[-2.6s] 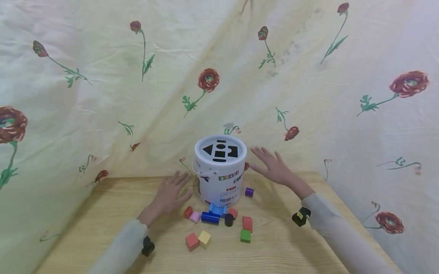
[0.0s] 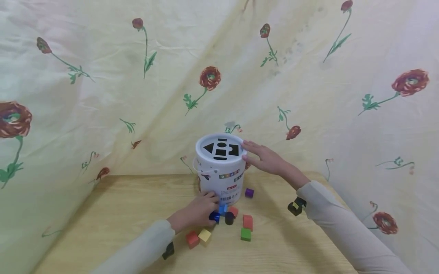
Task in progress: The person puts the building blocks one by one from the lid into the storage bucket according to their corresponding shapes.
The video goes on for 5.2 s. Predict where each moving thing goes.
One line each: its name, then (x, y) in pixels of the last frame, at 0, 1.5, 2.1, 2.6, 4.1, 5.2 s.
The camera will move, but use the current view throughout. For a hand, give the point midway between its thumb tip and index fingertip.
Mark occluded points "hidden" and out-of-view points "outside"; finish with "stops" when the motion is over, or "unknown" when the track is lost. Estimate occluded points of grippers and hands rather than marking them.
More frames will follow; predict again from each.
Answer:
dark blue cylinder block: (215, 218) (203, 184) (203, 156) (208, 139) (220, 134) (222, 139)
left hand: (225, 218) (212, 184) (210, 153) (214, 134) (225, 130) (228, 138)

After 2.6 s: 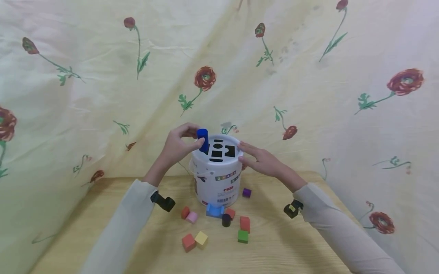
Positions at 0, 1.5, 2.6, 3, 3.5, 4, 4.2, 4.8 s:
dark blue cylinder block: (203, 140) (215, 135) (218, 140) hidden hidden hidden hidden hidden
left hand: (210, 135) (221, 131) (225, 139) (223, 140) (219, 141) (210, 145) (205, 151) (196, 178)

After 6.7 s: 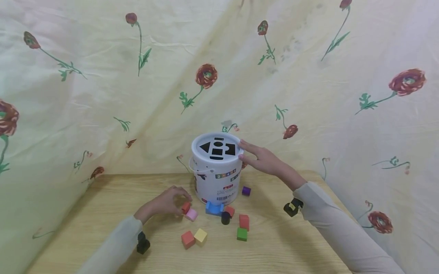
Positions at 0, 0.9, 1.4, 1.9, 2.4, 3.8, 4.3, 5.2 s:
small red-orange block: (186, 208) (181, 205) (179, 188) (176, 161) (188, 137) (218, 132) stops
left hand: (194, 208) (190, 207) (187, 189) (184, 161) (197, 138) (226, 133) stops

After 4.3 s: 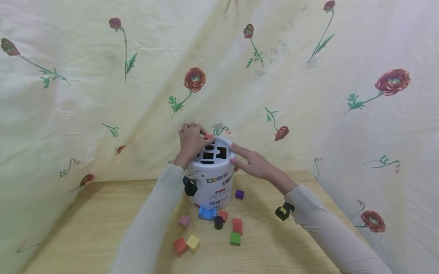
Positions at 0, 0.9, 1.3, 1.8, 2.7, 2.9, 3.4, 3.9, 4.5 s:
left hand: (217, 137) (217, 138) (217, 139) (218, 137) (216, 134) (213, 138) (188, 153) (182, 177) (192, 203)

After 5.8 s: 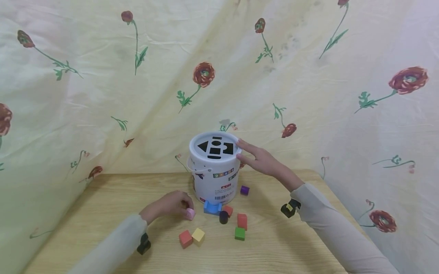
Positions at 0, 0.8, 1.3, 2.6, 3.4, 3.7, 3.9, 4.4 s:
pink half-round block: (190, 214) (188, 213) (187, 213) (189, 211) (187, 185) (187, 174) (188, 166) (198, 153)
left hand: (199, 215) (199, 217) (195, 216) (196, 212) (195, 187) (194, 175) (195, 168) (204, 154)

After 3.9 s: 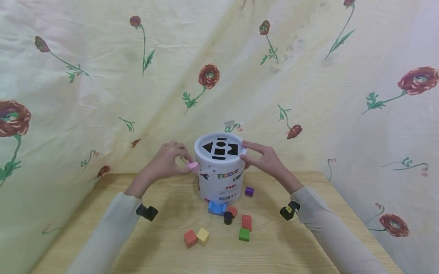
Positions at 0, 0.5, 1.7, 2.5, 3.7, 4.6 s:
pink half-round block: (193, 166) (202, 153) (217, 154) (219, 155) hidden hidden
left hand: (200, 168) (209, 154) (224, 152) (224, 153) (217, 155) (212, 200)

